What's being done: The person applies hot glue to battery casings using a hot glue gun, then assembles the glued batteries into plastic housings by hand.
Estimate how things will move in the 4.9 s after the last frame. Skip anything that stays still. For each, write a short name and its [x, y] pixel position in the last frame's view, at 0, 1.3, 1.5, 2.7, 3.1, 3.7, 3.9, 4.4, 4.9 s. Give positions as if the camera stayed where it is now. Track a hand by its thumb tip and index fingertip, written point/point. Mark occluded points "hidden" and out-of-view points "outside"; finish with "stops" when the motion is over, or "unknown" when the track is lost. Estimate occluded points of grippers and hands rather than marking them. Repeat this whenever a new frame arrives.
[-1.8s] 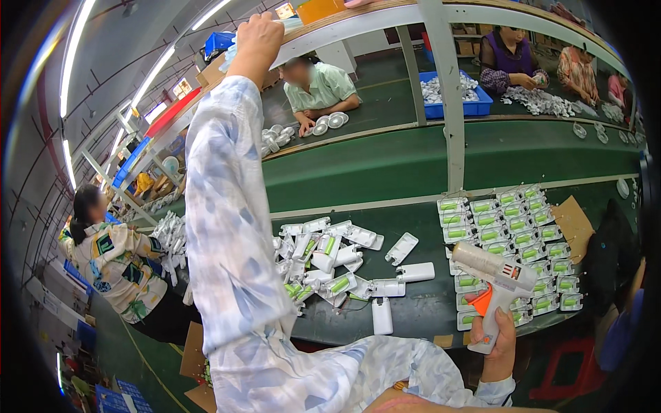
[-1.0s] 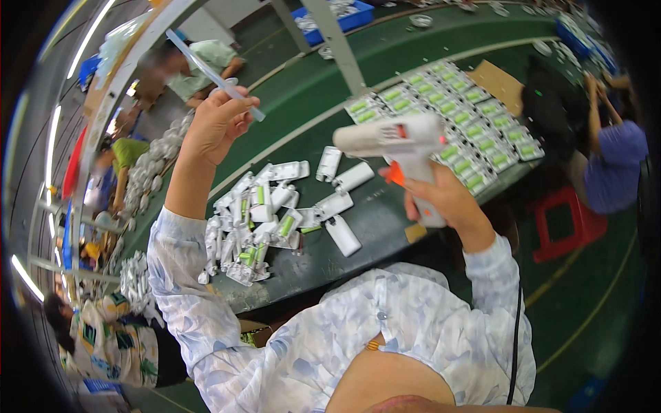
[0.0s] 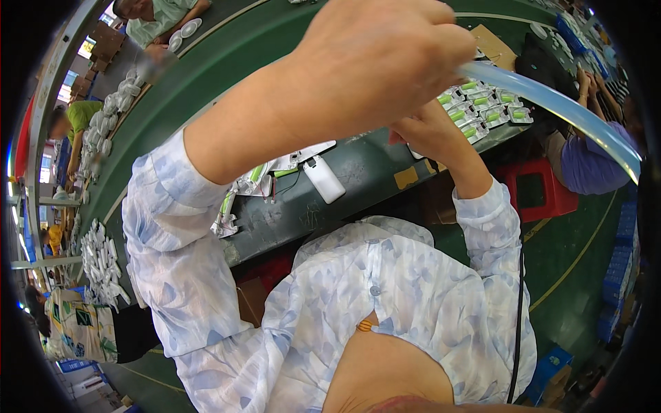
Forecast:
white hot glue gun with orange trigger: hidden [435, 84] [438, 83] [440, 96] [441, 103] [438, 107] [440, 109] [444, 108] [435, 105]
long translucent glue stick: [558, 105] [543, 92] [541, 92] [538, 107] [540, 112] [539, 117] [545, 123] [545, 127] [540, 119]
white plastic housing: hidden [331, 90] [345, 93] [319, 78] stops
white plastic housing: hidden [334, 116] [338, 112] [332, 93] stops
white plastic housing: [313, 150] [313, 150] [313, 150] [323, 138] [335, 138] [335, 138] [335, 138] [336, 125] [332, 116]
white plastic housing: [324, 179] [324, 179] [324, 179] [324, 179] [329, 189] [323, 174] [326, 165] [360, 137] [354, 124]
white plastic housing: [256, 107] [256, 107] [256, 107] [256, 107] [256, 107] [256, 107] [256, 107] [256, 107] [270, 108]
left hand: [442, 74]/[434, 56] [325, 107]/[326, 103] [335, 107]/[342, 105] [317, 144]/[321, 134] [326, 199]/[333, 191] [322, 200]/[323, 193] [341, 180]/[337, 163] [346, 146]/[346, 146] [282, 112]/[266, 106]
right hand: [377, 112]/[380, 107] [434, 114]/[425, 102] [439, 114]/[428, 100] [441, 130]/[431, 123] [443, 136]/[431, 123] [442, 142]/[424, 126] [443, 145]/[424, 125] [446, 144]/[429, 126] [438, 139]/[423, 122]

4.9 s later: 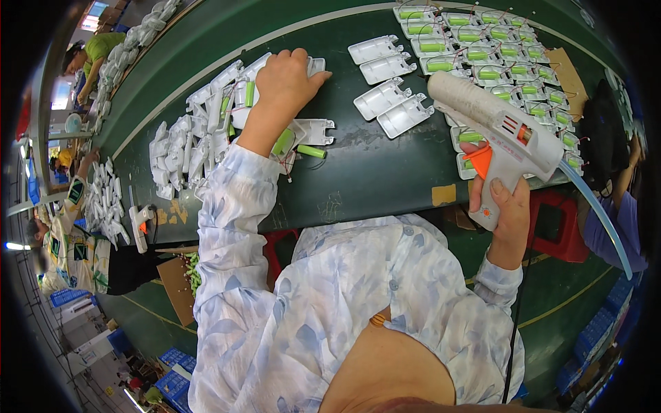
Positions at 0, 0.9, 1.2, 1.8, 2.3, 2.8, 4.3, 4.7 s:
white hot glue gun with orange trigger: [506, 134] [503, 121] [533, 99] [563, 114] [519, 32] outside [410, 12] [401, 14]
long translucent glue stick: [602, 214] [605, 199] [619, 174] [636, 198] hidden hidden outside outside
white plastic housing: [308, 67] [325, 50] [325, 54] [360, 32] [366, 35] stops
white plastic housing: [319, 66] [302, 58] [296, 55] [349, 15] [352, 20] stops
left hand: [321, 75]/[304, 63] [335, 68]/[325, 63] [317, 78]/[318, 68] [325, 36]/[338, 34] [262, 85]/[272, 73] [288, 181]/[299, 170] [316, 38]/[320, 33] [324, 43]/[326, 39]
right hand: [498, 179]/[485, 144] [496, 169]/[480, 134] [529, 152]/[509, 113] [560, 157]/[542, 122] [535, 75]/[503, 47] outside [410, 30]/[411, 41] [405, 35]/[406, 48]

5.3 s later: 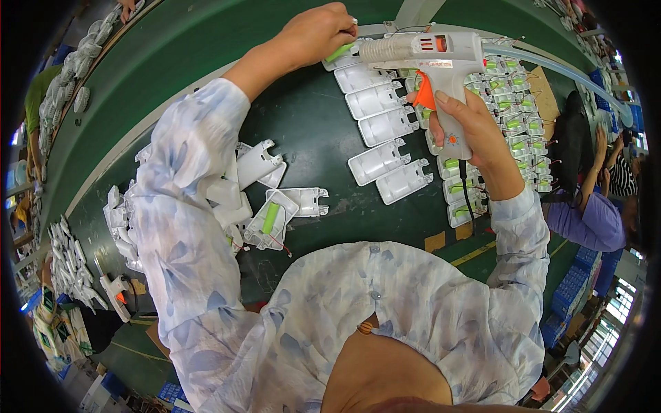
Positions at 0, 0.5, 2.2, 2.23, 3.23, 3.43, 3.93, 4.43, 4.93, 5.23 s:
white hot glue gun with orange trigger: [434, 60] [436, 61] [450, 75] [449, 75] [437, 88] [443, 89] [447, 90] [454, 97] [465, 131] [460, 139]
long translucent glue stick: [560, 68] [561, 72] [571, 94] [573, 93] [568, 94] [570, 98] [567, 101] [573, 116] [595, 135] [595, 157]
green battery with wire lead: hidden hidden [254, 89] [267, 88] [291, 89] [295, 87] hidden hidden hidden hidden
left hand: [348, 40]/[351, 32] [347, 37]/[345, 31] [239, 106]/[237, 69] [250, 103]/[254, 68] [287, 96]/[286, 74] [287, 95]/[294, 47] [311, 78]/[310, 73] [369, 66]/[369, 64] [518, 100]/[522, 73] [539, 121]/[538, 107]
right hand: [440, 87]/[421, 91] [439, 93]/[429, 100] [459, 108]/[434, 101] [458, 110]/[434, 105] [437, 125]/[431, 128] [441, 126]/[435, 129] [454, 122]/[433, 116] [459, 135]/[439, 122] [457, 142]/[443, 131] [450, 149]/[442, 141]

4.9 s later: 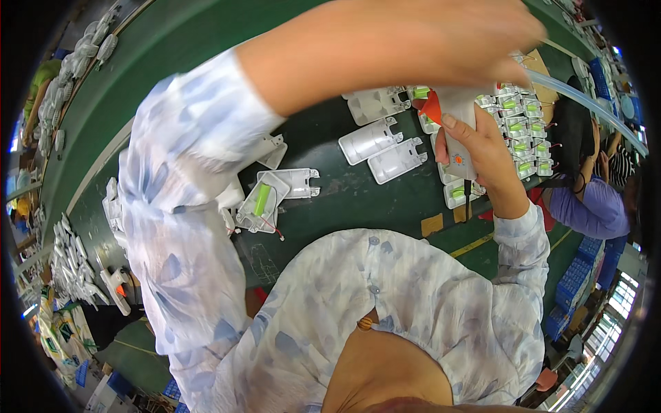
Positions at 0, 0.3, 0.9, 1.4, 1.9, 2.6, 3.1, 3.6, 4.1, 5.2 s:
white hot glue gun with orange trigger: [454, 105] [449, 114] [435, 59] [435, 68] [452, 69] [453, 65] [457, 67] [470, 70] [461, 61] [474, 99]
long translucent glue stick: [591, 104] [592, 124] [571, 84] [570, 88] [574, 99] hidden hidden hidden hidden [581, 138]
white plastic housing: [330, 39] [330, 39] [330, 39] [331, 37] [345, 31] stops
green battery with wire lead: [327, 39] [327, 39] [327, 39] [326, 38] [341, 32] stops
bunch of green wired batteries: hidden hidden hidden hidden hidden hidden hidden [209, 310] [207, 342] [179, 252]
left hand: [504, 67]/[506, 41] [528, 86]/[526, 73] [309, 80]/[289, 32] [323, 79]/[299, 29] [324, 63]/[312, 17] [179, 274]/[171, 263] [222, 329]/[207, 321] [223, 309]/[211, 304] [211, 341]/[207, 340] [170, 277]/[157, 272]
right hand: [445, 116]/[432, 108] [439, 123]/[431, 117] [434, 95]/[425, 99] [433, 106]/[425, 111] [453, 103]/[437, 100] [464, 99]/[437, 82] [469, 90]/[448, 80] [481, 101]/[461, 82] [474, 91]/[452, 78] [479, 137]/[453, 114]

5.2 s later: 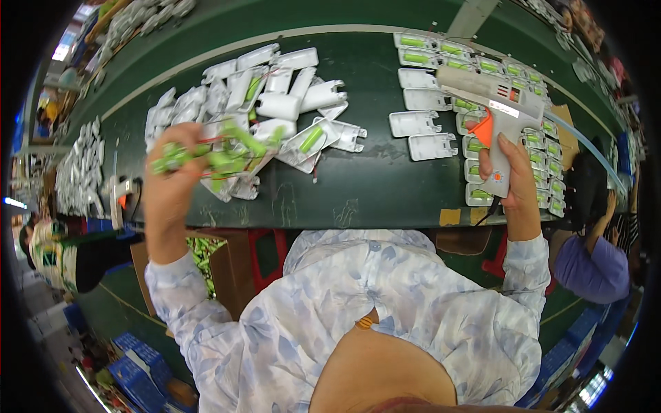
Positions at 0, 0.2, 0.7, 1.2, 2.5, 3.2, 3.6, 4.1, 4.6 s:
white hot glue gun with orange trigger: [502, 104] [499, 105] [503, 104] [505, 122] [483, 109] [491, 114] [484, 104] [484, 110] [489, 120]
long translucent glue stick: [585, 142] [587, 140] [589, 141] [594, 162] [579, 137] [583, 149] [580, 138] [580, 142] [583, 150]
bunch of green wired batteries: [217, 151] [310, 126] [324, 121] stops
green battery with wire lead: hidden hidden [354, 68] [358, 68] [409, 75] [414, 79] stops
left hand: [198, 165]/[189, 154] [300, 122]/[304, 100] [323, 48]/[328, 42] [352, 70]/[356, 64] [422, 67]/[419, 62] [404, 65]/[400, 61] [362, 89]/[346, 84] [377, 68]/[377, 78] [373, 67]/[372, 67]
right hand: [503, 133]/[484, 117] [501, 133]/[481, 117] [505, 131]/[487, 116] [503, 148]/[489, 137] [480, 134]/[468, 129] [484, 140]/[474, 140] [478, 127]/[467, 131] [478, 137]/[468, 141] [487, 149]/[472, 145]

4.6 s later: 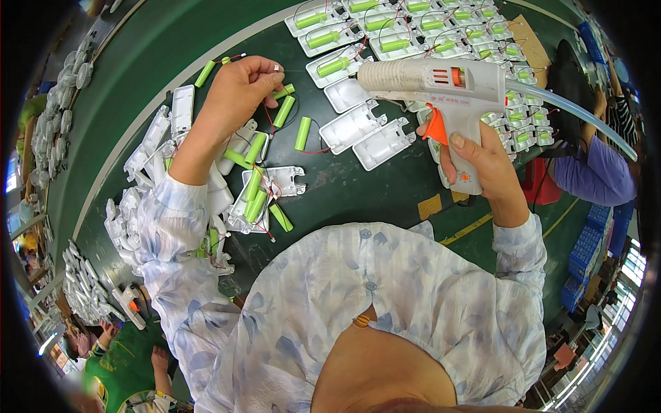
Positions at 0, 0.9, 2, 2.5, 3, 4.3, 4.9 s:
white hot glue gun with orange trigger: [446, 90] [435, 107] [450, 106] [449, 114] [450, 137] [446, 155] [445, 150]
long translucent glue stick: [578, 110] [575, 124] [578, 144] [578, 144] [578, 163] [568, 184] [568, 184]
green battery with wire lead: [283, 92] [312, 79] [355, 89] stops
green battery with wire lead: [283, 112] hidden [288, 90] [281, 84] [281, 94] hidden [343, 126]
left hand: [281, 75]/[281, 73] [315, 65]/[316, 60] [287, 93]/[285, 88] [275, 89]/[279, 71] [271, 99]/[263, 95] [355, 119]/[352, 111] [285, 135]/[299, 127]
right hand: [453, 134]/[432, 126] [440, 151]/[431, 150] [451, 150]/[436, 141] [452, 154]/[441, 150] [454, 182]/[440, 169] [448, 198]/[432, 186] [445, 194]/[434, 185]

